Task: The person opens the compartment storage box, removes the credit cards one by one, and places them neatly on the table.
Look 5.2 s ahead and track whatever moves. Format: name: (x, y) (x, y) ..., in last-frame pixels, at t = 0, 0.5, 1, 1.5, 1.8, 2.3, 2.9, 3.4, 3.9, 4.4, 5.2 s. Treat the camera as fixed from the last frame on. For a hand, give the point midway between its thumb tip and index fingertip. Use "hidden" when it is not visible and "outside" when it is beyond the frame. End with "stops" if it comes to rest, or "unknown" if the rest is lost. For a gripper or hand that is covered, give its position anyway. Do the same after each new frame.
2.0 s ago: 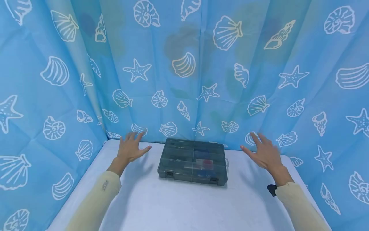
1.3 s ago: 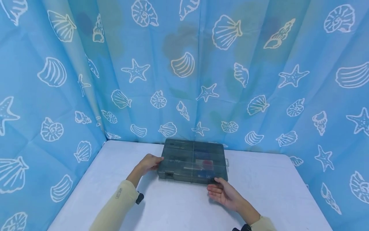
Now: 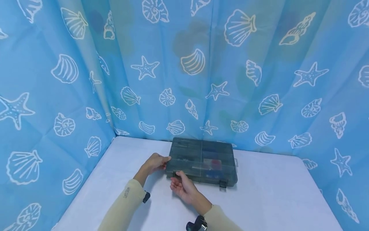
translucent gray compartment storage box: (201, 161) (202, 161) (201, 161) (201, 161) (201, 161) (201, 162) (202, 155) stops
left hand: (173, 158) (172, 158) (173, 156) (169, 151) (170, 151) (168, 134) (174, 117) (172, 117) (171, 144) (171, 152) (171, 154)
right hand: (177, 173) (176, 179) (223, 163) (235, 166) (238, 165) (246, 143) (244, 123) (242, 123) (234, 135) (218, 146) (220, 145)

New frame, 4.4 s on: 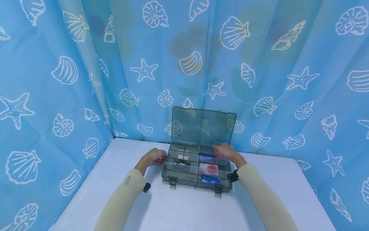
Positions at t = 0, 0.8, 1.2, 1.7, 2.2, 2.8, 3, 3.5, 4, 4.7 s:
blue credit card: (207, 158) (207, 158) (207, 158) (207, 154) (210, 150) (233, 149) (240, 151) (244, 161) (241, 162) (240, 162)
right hand: (215, 147) (217, 147) (216, 148) (214, 150) (219, 146) (243, 145) (251, 147) (254, 158) stops

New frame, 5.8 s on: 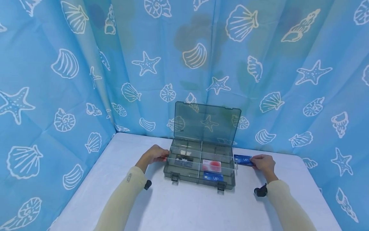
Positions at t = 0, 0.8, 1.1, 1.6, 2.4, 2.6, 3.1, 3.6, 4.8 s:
white card with red circle: (212, 166) (212, 166) (212, 166) (212, 165) (211, 165) (211, 165) (209, 164) (209, 162) (237, 155)
right hand: (253, 157) (253, 156) (239, 144) (220, 160) (219, 156) (220, 156) (218, 159) (218, 157) (247, 152)

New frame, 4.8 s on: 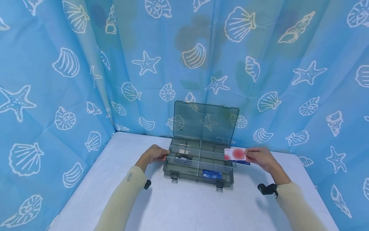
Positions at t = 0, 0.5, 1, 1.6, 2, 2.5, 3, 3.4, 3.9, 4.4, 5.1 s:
white card with red circle: (235, 154) (250, 163) (244, 169) stops
right hand: (245, 150) (260, 160) (253, 165) (251, 168) (250, 169) (250, 169) (248, 169) (247, 168) (243, 169) (243, 169) (230, 156)

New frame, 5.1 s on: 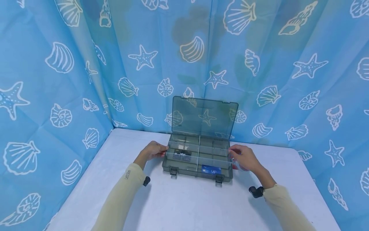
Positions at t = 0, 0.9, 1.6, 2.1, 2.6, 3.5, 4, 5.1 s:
blue credit card: (212, 170) (207, 169) (207, 169) (207, 167) (207, 168) (215, 162) (234, 162) (243, 178)
right hand: (229, 151) (213, 167) (214, 163) (217, 162) (217, 163) (226, 154) (244, 155) (252, 170)

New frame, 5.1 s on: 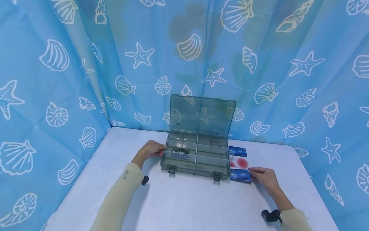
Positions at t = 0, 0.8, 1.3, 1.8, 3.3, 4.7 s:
black Visa card: (180, 153) (180, 153) (180, 153) (180, 153) (180, 153) (173, 152)
right hand: (249, 168) (247, 171) (247, 171) (246, 172) (208, 142) (185, 148)

